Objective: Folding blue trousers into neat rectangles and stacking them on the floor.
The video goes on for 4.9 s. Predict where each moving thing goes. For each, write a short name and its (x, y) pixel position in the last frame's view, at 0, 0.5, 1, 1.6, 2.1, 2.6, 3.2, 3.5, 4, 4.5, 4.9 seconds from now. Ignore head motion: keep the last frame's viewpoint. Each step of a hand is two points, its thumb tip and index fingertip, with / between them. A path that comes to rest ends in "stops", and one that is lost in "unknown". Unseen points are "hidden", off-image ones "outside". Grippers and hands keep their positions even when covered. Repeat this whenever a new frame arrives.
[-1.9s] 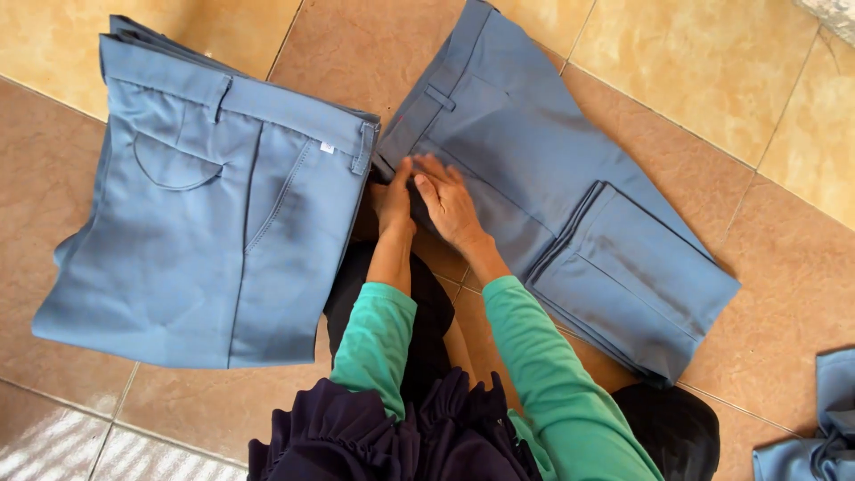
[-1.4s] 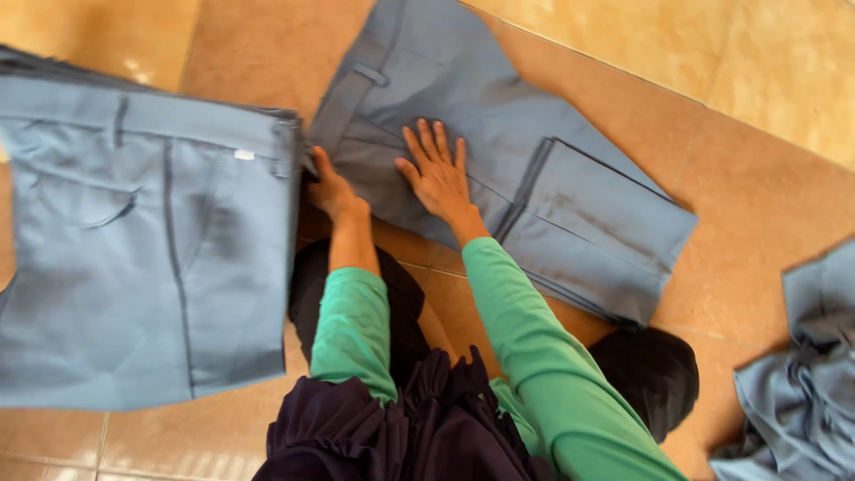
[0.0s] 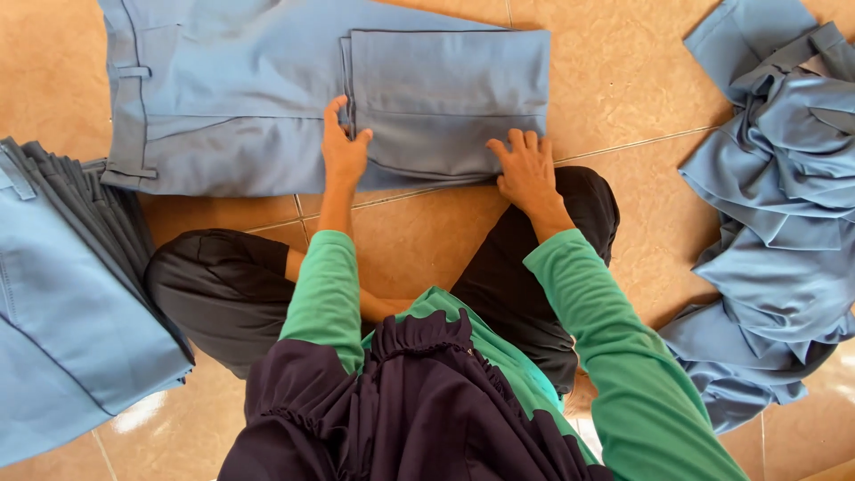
blue trousers: (334, 107) (331, 108) (364, 124) (347, 136) (348, 146) (341, 150) (336, 172) (295, 199) (346, 154) (367, 155) (358, 168)
left hand: (367, 134)/(344, 102) (355, 160)/(356, 138) (420, 222)/(391, 165) (456, 238)/(451, 245) (279, 161)/(256, 153) (248, 208)/(229, 207) (266, 220)/(267, 219) (262, 175)/(226, 143) (303, 170)/(277, 154) (274, 163)/(246, 149) (251, 115)/(231, 116)
right hand: (503, 180)/(493, 147) (540, 145)/(535, 132) (585, 119)/(586, 130) (304, 98)/(317, 74) (395, 219)/(401, 197) (401, 227)/(406, 201) (390, 258)/(381, 206) (406, 264)/(396, 252) (430, 224)/(448, 190) (448, 136)/(456, 129) (428, 69)/(444, 69)

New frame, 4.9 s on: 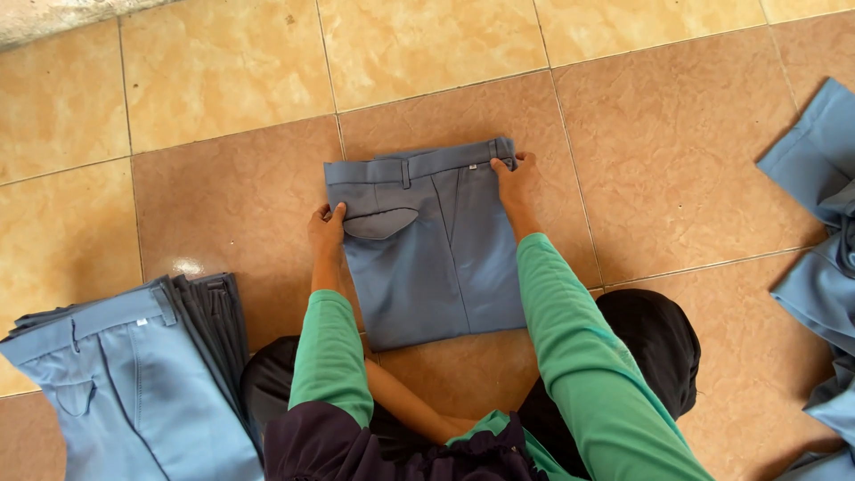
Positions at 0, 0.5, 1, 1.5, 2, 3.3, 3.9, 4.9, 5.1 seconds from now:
blue trousers: (430, 247) (447, 233) (446, 232) (439, 233) (433, 229) (427, 227) (430, 225) (429, 240) (429, 240)
left hand: (343, 204)/(328, 204) (350, 188)/(340, 178) (373, 204)/(373, 202) (373, 182)/(372, 187) (345, 215)/(364, 212) (394, 218)/(381, 186) (350, 295)/(344, 281) (379, 286)/(350, 270) (405, 290)/(379, 268)
right hand: (496, 159)/(513, 157) (528, 154)/(540, 152) (417, 225)/(400, 223) (382, 230)/(385, 217) (477, 154)/(478, 146) (512, 226)/(531, 210) (533, 301)/(540, 276) (496, 274)/(516, 247) (480, 281)/(498, 253)

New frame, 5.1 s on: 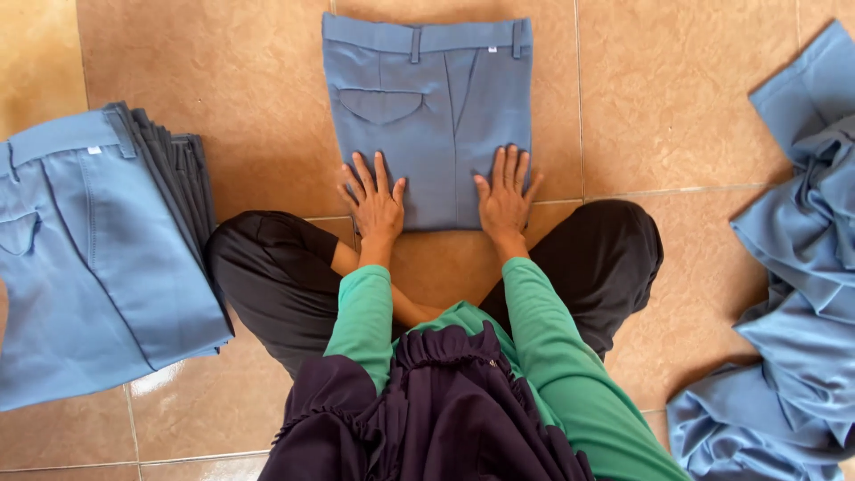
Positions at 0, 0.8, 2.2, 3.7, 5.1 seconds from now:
blue trousers: (433, 127) (454, 152) (98, 267) (95, 465) hidden
stack of folded blue trousers: (104, 254) (104, 254) (104, 254) (63, 458) hidden
left hand: (402, 180)/(377, 155) (390, 176)/(374, 178) outside (165, 320)/(147, 333) (318, 171)/(318, 157)
right hand: (479, 176)/(501, 149) (510, 179)/(526, 168) (155, 204)/(193, 173) (113, 382)/(131, 338) (558, 201)/(553, 175)

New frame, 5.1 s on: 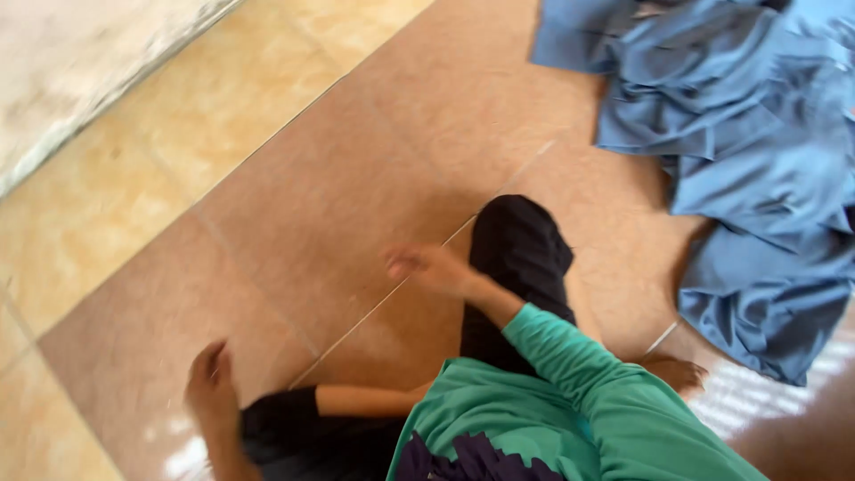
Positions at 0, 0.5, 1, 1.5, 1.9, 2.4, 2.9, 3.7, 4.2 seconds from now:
blue trousers: (681, 67) (699, 55) (652, 54) (624, 67) (631, 65) (479, 42) (417, 154) (371, 211) (255, 292)
left hand: (231, 360)/(227, 349) (553, 184)/(559, 181) (507, 164)/(486, 136) (510, 119)/(511, 112) (532, 127)/(523, 111) (281, 155)/(274, 123) (291, 239)/(299, 263) (237, 306)/(246, 330) (105, 461)/(115, 445)
right hand: (407, 271)/(391, 256) (645, 112)/(663, 86) (536, 168)/(530, 160) (586, 110)/(608, 102) (589, 96)/(593, 95) (486, 29)/(488, 19) (376, 220)/(368, 218) (354, 306)/(334, 295) (344, 306)/(333, 290)

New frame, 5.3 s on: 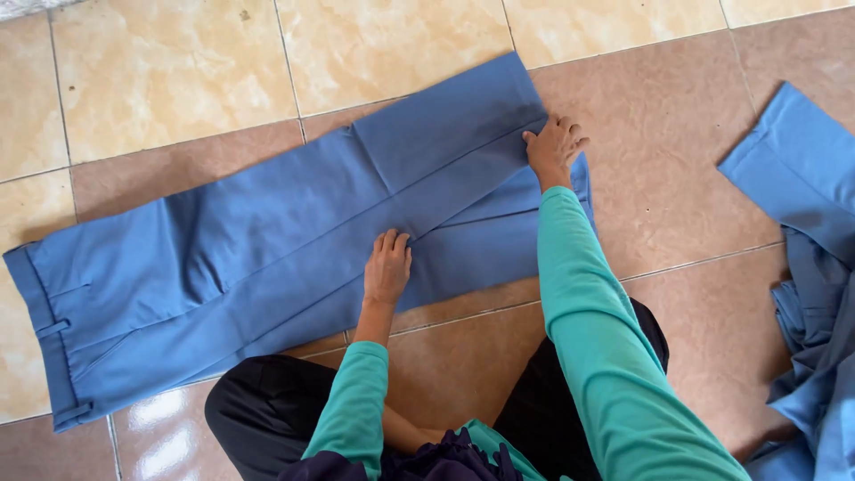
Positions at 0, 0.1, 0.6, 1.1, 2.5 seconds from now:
blue trousers: (307, 254) (303, 253) (313, 285) (292, 268) (343, 281)
left hand: (407, 250)/(404, 235) (408, 251)/(403, 237) (386, 310)/(393, 303) (395, 327)/(402, 322) (444, 338)/(462, 315)
right hand: (529, 128)/(554, 115) (530, 129)/(547, 122) (601, 205)/(612, 178) (596, 219)/(608, 203) (674, 248)/(664, 220)

